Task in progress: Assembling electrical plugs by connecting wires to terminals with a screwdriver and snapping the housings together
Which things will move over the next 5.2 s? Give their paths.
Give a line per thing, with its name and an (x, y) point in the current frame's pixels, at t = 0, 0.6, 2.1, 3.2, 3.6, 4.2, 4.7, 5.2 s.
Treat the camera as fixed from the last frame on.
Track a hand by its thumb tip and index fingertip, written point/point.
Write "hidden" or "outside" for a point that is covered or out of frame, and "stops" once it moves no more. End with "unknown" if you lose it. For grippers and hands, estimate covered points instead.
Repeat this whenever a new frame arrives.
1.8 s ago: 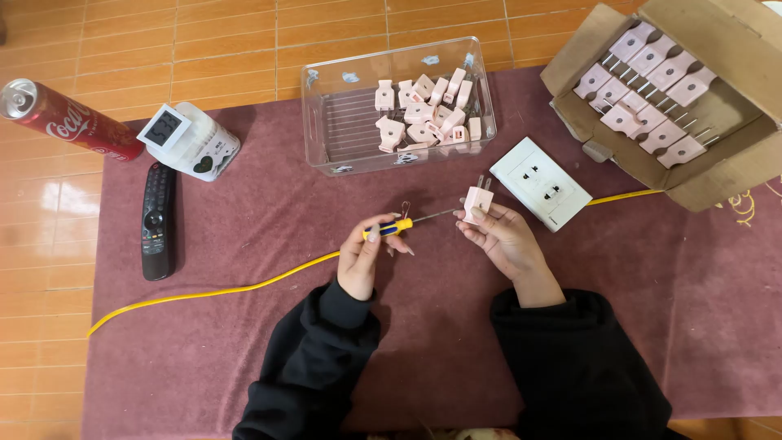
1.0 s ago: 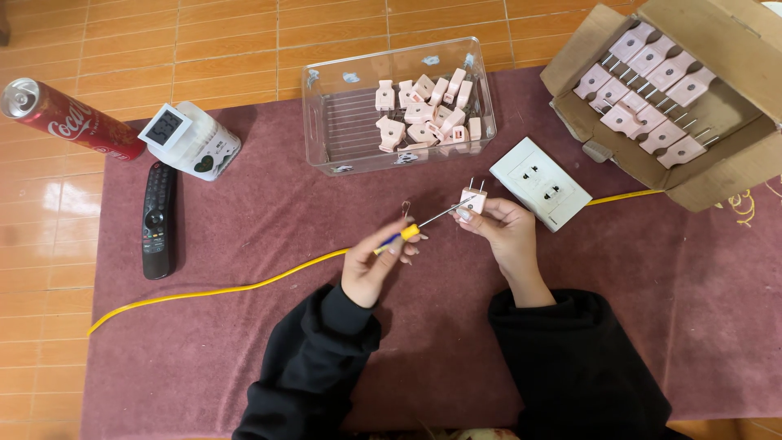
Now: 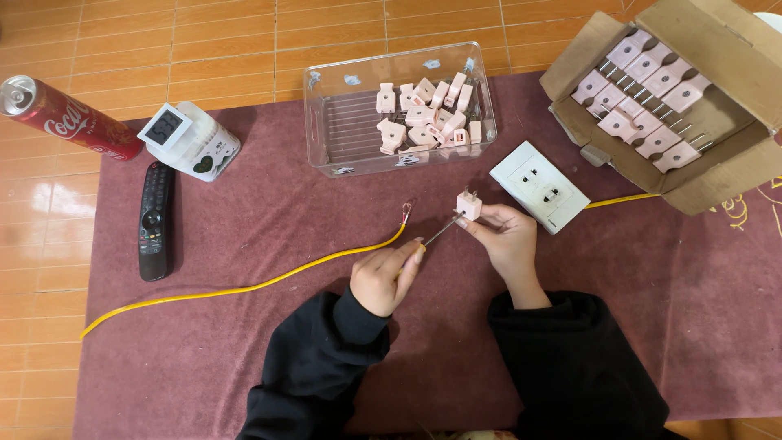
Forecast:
yellow and blue screwdriver: (423, 246) (415, 241) (412, 235) (409, 237) (412, 243) (413, 242) (424, 242) (435, 254)
left hand: (416, 256)/(420, 245) (425, 252)/(420, 228) (405, 240)/(404, 218) (414, 249)/(410, 224) (409, 258)/(425, 253) (403, 251)/(420, 237) (417, 255)/(427, 239) (415, 256)/(441, 272)

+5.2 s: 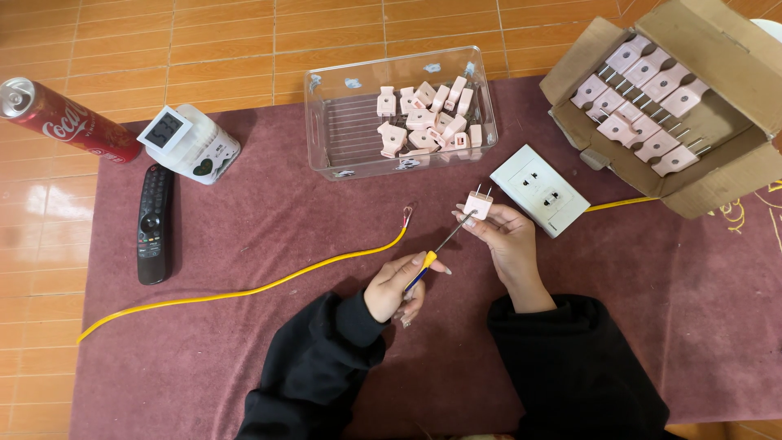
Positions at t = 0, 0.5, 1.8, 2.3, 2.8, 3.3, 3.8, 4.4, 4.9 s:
yellow and blue screwdriver: (434, 253) (433, 256) (417, 242) (419, 242) (417, 243) (417, 245) stops
pink two-pin plug: (478, 205) (479, 209) (467, 207) (474, 203) (648, 151) (691, 118) (700, 116) stops
left hand: (414, 255)/(439, 271) (409, 260)/(429, 270) (410, 250)/(413, 239) (414, 249)/(417, 236) (407, 247)/(410, 242) (407, 247)/(410, 242) (409, 248)/(413, 244) (412, 250)/(414, 252) (411, 250)/(416, 250)
right hand: (465, 223)/(472, 206) (461, 222)/(474, 211) (462, 223)/(472, 206) (465, 216)/(474, 202) (647, 158)/(655, 149) (690, 124)/(691, 129) (683, 139)/(710, 119) (384, 128)/(392, 108) (374, 133)/(387, 106)

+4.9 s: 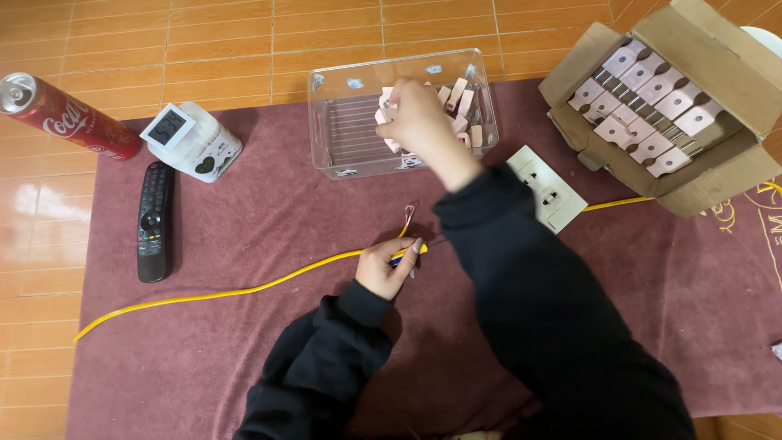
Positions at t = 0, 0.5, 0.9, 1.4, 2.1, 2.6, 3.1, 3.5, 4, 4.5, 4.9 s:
yellow and blue screwdriver: (425, 248) (413, 233) (412, 233) (414, 235) (432, 249) (432, 245) (427, 240) (424, 239) stops
pink plug housing: (390, 128) (514, 213) (510, 227) (498, 219) (478, 217) (477, 216) (480, 213) (476, 214) (475, 216) stops
left hand: (418, 248)/(423, 249) (398, 234)/(408, 232) (395, 233)/(407, 232) (401, 239)/(409, 232) (425, 257)/(430, 244) (420, 255)/(434, 245) (422, 248)/(418, 223) (420, 246)/(416, 221) (414, 243)/(417, 231) (398, 235)/(410, 232) (418, 244)/(413, 221)
right hand: (382, 132)/(395, 106) (511, 221)/(514, 196) (528, 207)/(503, 238) (517, 204)/(481, 209) (495, 215)/(470, 211) (491, 213)/(474, 216) (485, 222)/(486, 206) (483, 222)/(483, 208) (480, 224)/(480, 209) (476, 227)/(475, 212) (475, 226)/(475, 213)

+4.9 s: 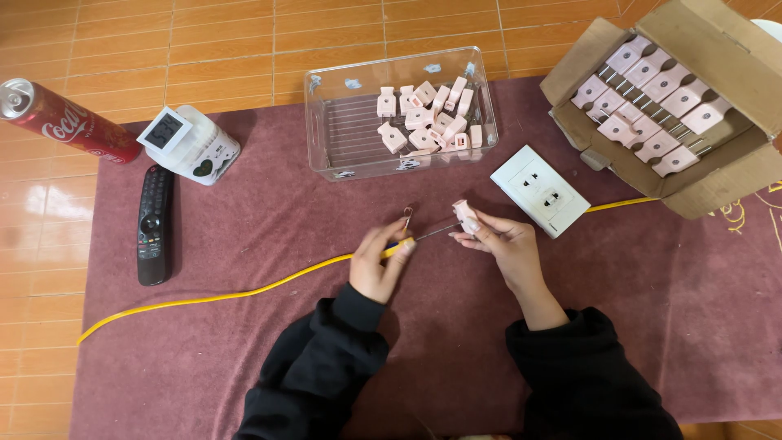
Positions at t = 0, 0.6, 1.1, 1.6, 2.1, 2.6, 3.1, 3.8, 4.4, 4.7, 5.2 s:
pink plug housing: (466, 216) (463, 216) (464, 215) (464, 215) (466, 214) (477, 217) (480, 224) (514, 208) (524, 218) (536, 201) (521, 187)
pink plug housing half: hidden hidden hidden hidden hidden hidden hidden (513, 224) (486, 212) stops
white wall socket: (540, 191) (540, 191) (540, 191) (540, 191) (540, 191) (540, 191) (540, 191) (543, 187) (577, 185) stops
left hand: (412, 245)/(407, 221) (392, 233)/(405, 227) (414, 246)/(407, 219) (399, 237)/(404, 230) (393, 235)/(406, 235) (387, 234)/(406, 239) stops
right hand: (471, 225)/(471, 212) (469, 226)/(470, 210) (468, 225)/(470, 209) (467, 225)/(470, 208) (463, 229)/(466, 208) (464, 228)/(474, 203) (482, 211)/(469, 207) (531, 198)/(509, 190) (494, 202)/(505, 192) (525, 209)/(551, 182) (521, 202)/(555, 169)

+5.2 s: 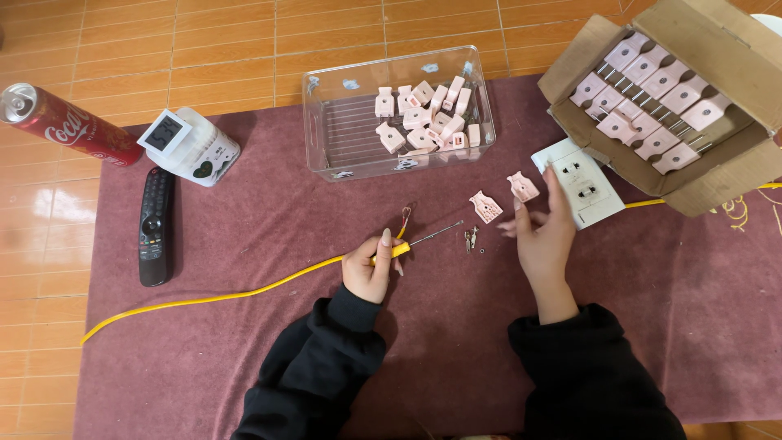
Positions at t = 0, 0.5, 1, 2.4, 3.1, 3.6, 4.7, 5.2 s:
pink plug housing half: (485, 207) (491, 193) (487, 197) (534, 186) stops
metal plug prong: (467, 242) (467, 242) (467, 242) (467, 242) (472, 230) (490, 218) (477, 228) (476, 228)
metal plug prong: (474, 237) (474, 237) (474, 237) (485, 224) (482, 229) (481, 232) hidden hidden
left hand: (388, 235)/(404, 245) (388, 235)/(404, 245) (388, 236)/(404, 246) (388, 237)/(404, 246) (388, 237)/(404, 246) (414, 253)/(415, 248) (419, 257)/(424, 246) (416, 251)/(414, 227)
right hand: (521, 201)/(556, 167) (504, 204)/(513, 196) (493, 217)/(498, 203) (488, 221)/(488, 204) (477, 237)/(468, 229) (495, 210)/(479, 201) (483, 228)/(480, 218) (478, 229)/(479, 221)

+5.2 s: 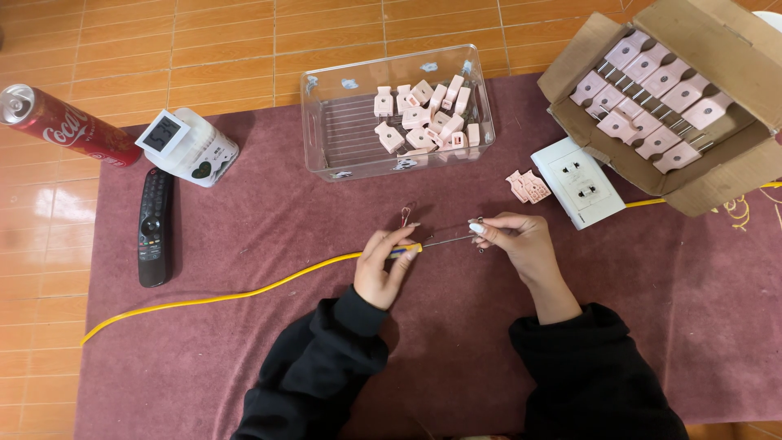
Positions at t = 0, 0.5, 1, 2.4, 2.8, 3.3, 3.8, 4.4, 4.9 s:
metal plug prong: (477, 227) (476, 227) (473, 228) (467, 207) stops
left hand: (416, 251)/(414, 227) (423, 255)/(413, 224) (404, 243)/(415, 238) (398, 240)/(414, 249) (415, 252)/(417, 244) (418, 253)/(421, 241) (405, 252)/(414, 237) (413, 250)/(412, 231) (416, 252)/(417, 239)
right hand: (479, 228)/(480, 221) (480, 226)/(481, 218) (477, 229)/(478, 221) (479, 240)/(472, 229) (495, 219)/(494, 213) (488, 226)/(486, 219) stops

